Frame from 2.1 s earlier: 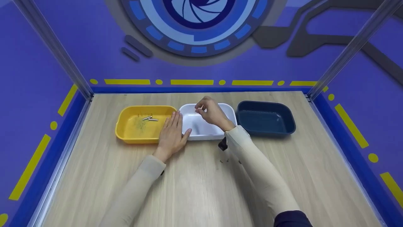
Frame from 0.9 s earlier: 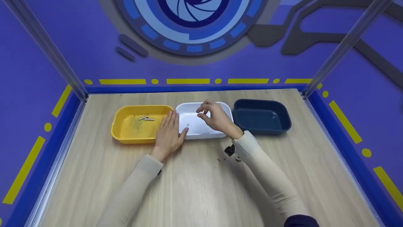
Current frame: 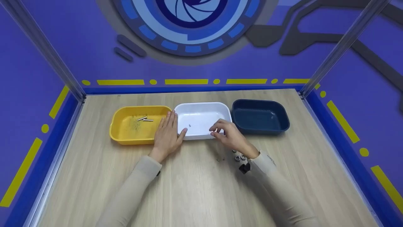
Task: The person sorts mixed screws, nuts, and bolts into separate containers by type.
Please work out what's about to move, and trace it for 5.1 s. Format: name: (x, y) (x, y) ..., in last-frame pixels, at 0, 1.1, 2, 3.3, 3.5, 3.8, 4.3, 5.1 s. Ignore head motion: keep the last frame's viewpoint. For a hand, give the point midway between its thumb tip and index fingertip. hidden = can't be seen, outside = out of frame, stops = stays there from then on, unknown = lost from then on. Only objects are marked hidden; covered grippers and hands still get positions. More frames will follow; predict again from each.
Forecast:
small screw: (224, 159) (222, 158) (222, 159) (218, 147) (216, 143) (214, 136) (207, 125) (202, 112)
right hand: (213, 135) (224, 158) (225, 162) (220, 149) (218, 145) (216, 138) (209, 128) (204, 113)

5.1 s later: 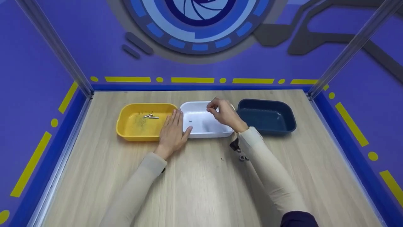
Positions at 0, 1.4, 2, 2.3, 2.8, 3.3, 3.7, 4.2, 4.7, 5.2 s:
small screw: (207, 110) (203, 118) stops
right hand: (210, 112) (209, 113) (214, 125) (217, 134) (220, 148) (223, 156) (222, 160) (223, 162) (223, 161) (223, 157)

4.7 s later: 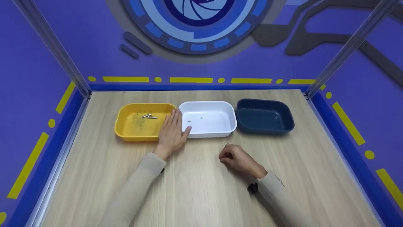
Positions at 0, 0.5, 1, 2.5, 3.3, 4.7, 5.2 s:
small screw: (220, 159) (219, 153) (219, 145) (209, 120) (208, 112) (199, 126) (199, 126)
right hand: (222, 161) (222, 156) (221, 148) (212, 121) (210, 113) (211, 116) (233, 111)

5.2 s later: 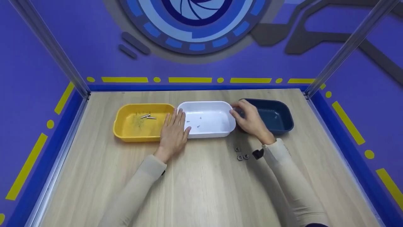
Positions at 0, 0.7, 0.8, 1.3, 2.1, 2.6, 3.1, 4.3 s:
left hand: (190, 122) (216, 138) (221, 140) (233, 148) (237, 147) (237, 151) (241, 151) (244, 151)
right hand: (232, 111) (266, 112) (270, 112) (280, 119) unknown

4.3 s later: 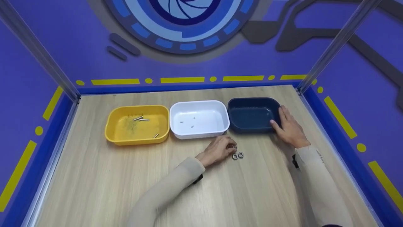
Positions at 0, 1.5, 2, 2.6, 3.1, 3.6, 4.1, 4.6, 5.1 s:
steel hex nut: (235, 148) (251, 111) (251, 102) hidden hidden hidden hidden (232, 114) (232, 114)
left hand: (239, 150) (255, 115) (254, 106) (255, 103) (255, 103) (256, 112) (248, 123) (243, 137) (240, 150)

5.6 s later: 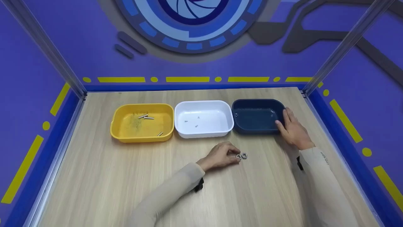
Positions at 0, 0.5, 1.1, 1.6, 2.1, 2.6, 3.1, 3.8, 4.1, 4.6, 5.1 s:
steel hex nut: (239, 157) (239, 157) (238, 156) (240, 155) (247, 151) (254, 142) (261, 131) (262, 118) (262, 109) (259, 100) hidden
left hand: (242, 158) (243, 159) (242, 159) (243, 158) (250, 153) (258, 146) (265, 135) (265, 121) (265, 112) (262, 104) (260, 102)

